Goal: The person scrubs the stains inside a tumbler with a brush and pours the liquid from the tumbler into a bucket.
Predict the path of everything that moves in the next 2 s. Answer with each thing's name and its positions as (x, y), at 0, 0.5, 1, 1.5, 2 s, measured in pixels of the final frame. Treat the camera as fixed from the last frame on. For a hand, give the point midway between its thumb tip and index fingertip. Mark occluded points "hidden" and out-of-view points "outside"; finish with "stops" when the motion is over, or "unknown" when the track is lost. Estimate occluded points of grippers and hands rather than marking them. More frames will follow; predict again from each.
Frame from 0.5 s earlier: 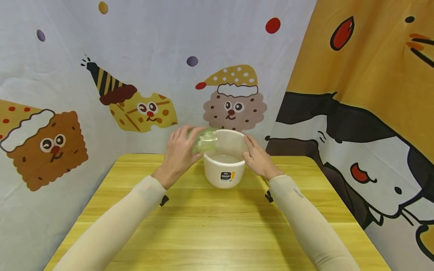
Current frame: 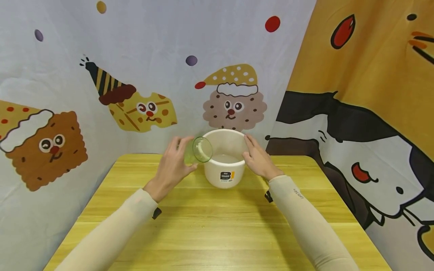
green transparent tumbler: (199, 150) (195, 164) (188, 172) (189, 179) (190, 180)
left hand: (196, 152) (194, 167) (190, 173) (191, 177) (192, 177)

